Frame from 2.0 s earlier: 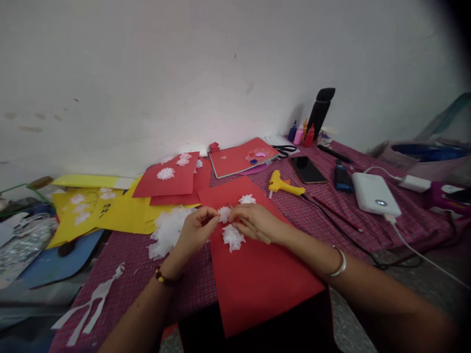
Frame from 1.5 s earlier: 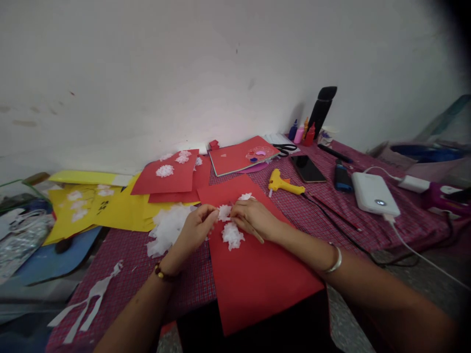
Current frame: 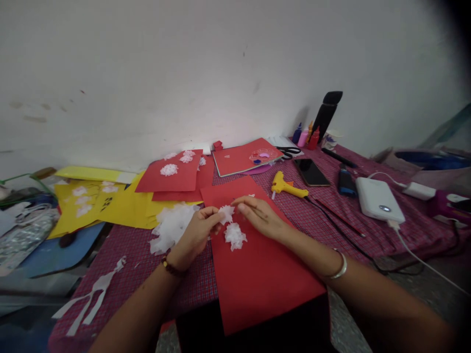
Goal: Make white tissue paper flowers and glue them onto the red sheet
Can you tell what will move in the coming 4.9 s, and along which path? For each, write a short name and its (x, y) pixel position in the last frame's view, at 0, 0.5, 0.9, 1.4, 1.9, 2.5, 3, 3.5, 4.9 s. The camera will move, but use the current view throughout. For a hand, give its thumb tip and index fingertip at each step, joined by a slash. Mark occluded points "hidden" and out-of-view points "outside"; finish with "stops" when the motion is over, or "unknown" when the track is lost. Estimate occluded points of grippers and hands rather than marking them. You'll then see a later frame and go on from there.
wooden craft tool: (254, 210) (267, 218) (268, 215) (264, 210) (256, 200) (252, 198) (248, 204) (245, 210) (246, 208)
left hand: (226, 214)/(223, 222) (224, 213)/(223, 224) (218, 208)/(221, 218) (227, 214)/(227, 215) (227, 214)/(226, 214) (229, 221)/(238, 213) (227, 245)/(234, 232) (235, 231)/(235, 229) (224, 219)/(225, 226)
right hand: (241, 208)/(235, 211) (242, 216)/(236, 223) (242, 215)/(237, 222) (238, 213)/(236, 214) (240, 206)/(237, 208) (242, 202)/(241, 204) (242, 203)/(241, 211) (235, 222)/(238, 228) (236, 215)/(237, 223)

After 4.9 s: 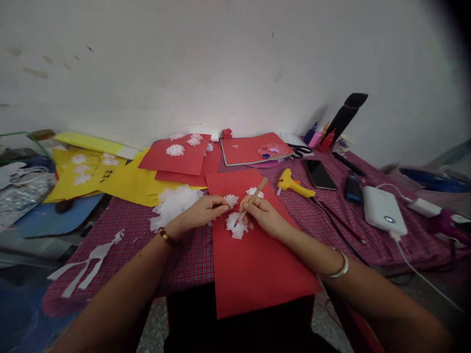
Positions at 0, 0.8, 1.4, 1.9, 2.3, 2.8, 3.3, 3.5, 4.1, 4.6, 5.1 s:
wooden craft tool: (253, 198) (273, 187) (250, 206) (254, 203) (250, 205) (254, 198) (255, 199) (258, 196) (259, 193) (252, 200) (253, 199)
left hand: (228, 206)/(228, 213) (242, 242)/(245, 213) (239, 219)/(237, 217) (238, 212)/(235, 216) (236, 214)/(235, 217) (240, 222)/(237, 221) (238, 217)/(236, 221) (240, 220)/(241, 219) (245, 224)/(242, 216) (240, 218)/(239, 219) (240, 215)/(239, 220)
right hand: (242, 204)/(241, 212) (258, 190)/(256, 197) (247, 226)/(246, 234) (247, 215)/(246, 221) (245, 221)/(245, 226) (245, 214)/(246, 219) (245, 211)/(244, 216) (247, 205)/(246, 210) (250, 206)/(249, 209) (246, 214)/(246, 218) (245, 212)/(245, 217)

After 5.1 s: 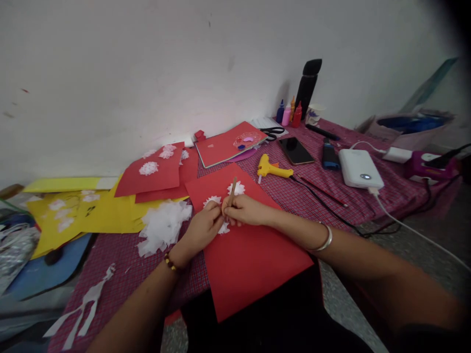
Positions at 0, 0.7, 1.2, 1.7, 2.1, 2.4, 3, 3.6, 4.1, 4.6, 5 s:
wooden craft tool: (231, 197) (234, 191) (234, 193) (231, 199) (231, 202) (231, 200) (231, 198) (233, 191) (237, 186) stops
left hand: (224, 216)/(226, 221) (229, 221)/(230, 217) (225, 220)/(225, 223) (224, 221)/(227, 223) (223, 221)/(225, 225) (223, 229)/(228, 226) (229, 234)/(229, 227) (223, 225)/(232, 222) (224, 217)/(218, 222) (223, 216)/(220, 221) (234, 226)/(229, 216)
right hand: (227, 212)/(227, 217) (228, 206)/(227, 209) (230, 209)/(228, 212) (229, 213)/(229, 218) (227, 220)/(226, 224) (225, 217)/(225, 221) (225, 216)/(224, 220) (226, 208)/(227, 210) (227, 200)/(228, 205) stops

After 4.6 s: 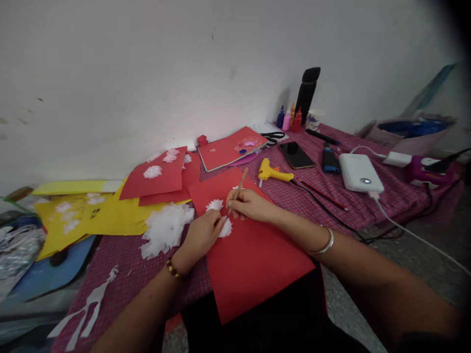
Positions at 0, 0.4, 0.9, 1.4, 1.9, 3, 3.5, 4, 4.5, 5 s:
small white tissue petal: hidden hidden hidden hidden hidden hidden hidden (204, 207) (206, 208) (213, 221)
left hand: (225, 219)/(221, 224) (236, 229)/(231, 219) (228, 224)/(227, 226) (224, 232)/(229, 225) (228, 234)/(226, 233) (233, 244)/(237, 225) (220, 221)/(219, 225) (203, 208)/(202, 214) (207, 208)/(205, 223) (210, 229)/(215, 228)

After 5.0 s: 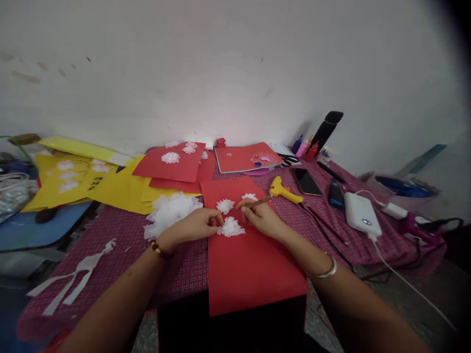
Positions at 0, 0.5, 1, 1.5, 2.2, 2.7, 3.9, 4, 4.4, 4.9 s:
wooden craft tool: (254, 203) (252, 190) (250, 195) (245, 194) (259, 199) (241, 198) (248, 221) stops
yellow hot glue gun: (282, 190) (282, 190) (282, 190) (282, 190) (282, 190) (282, 190) (282, 190) (282, 190) (277, 189) (281, 206)
small white tissue petal: (220, 222) (206, 222) (202, 213) (202, 213) (216, 196) hidden hidden hidden hidden hidden
left hand: (219, 228)/(223, 228) (213, 210)/(209, 212) (197, 196)/(191, 200) (191, 203)/(195, 207) (218, 198)/(214, 199) (221, 203)/(221, 201) (237, 220)/(237, 222) (232, 216)/(233, 216) (230, 214)/(229, 217) (237, 234)/(231, 219)
right hand: (244, 211)/(239, 213) (235, 187)/(230, 189) (234, 193)/(228, 195) (225, 191)/(222, 196) (250, 198)/(244, 212) (232, 207)/(234, 216) (253, 200)/(242, 194) (276, 190)/(271, 180) (284, 198)/(283, 192) (279, 213)/(278, 211)

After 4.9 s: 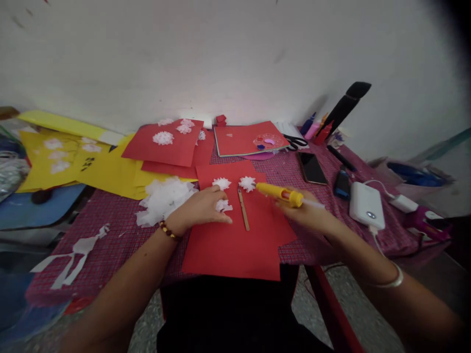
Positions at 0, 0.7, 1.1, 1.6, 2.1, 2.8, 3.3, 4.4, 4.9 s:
yellow hot glue gun: (281, 194) (265, 218) (256, 224) (245, 226) (244, 228) (247, 226) (248, 223) (250, 217) (251, 217)
left hand: (232, 222)/(227, 205) (218, 221)/(232, 203) (224, 199)/(225, 200) stops
right hand: (278, 202)/(277, 200) (265, 226)/(267, 226) (258, 229)/(257, 227) (249, 228)/(249, 227) (248, 227)/(249, 227) (254, 227)/(255, 228) (254, 226)/(257, 226) (247, 223)/(255, 225) (250, 222)/(253, 223)

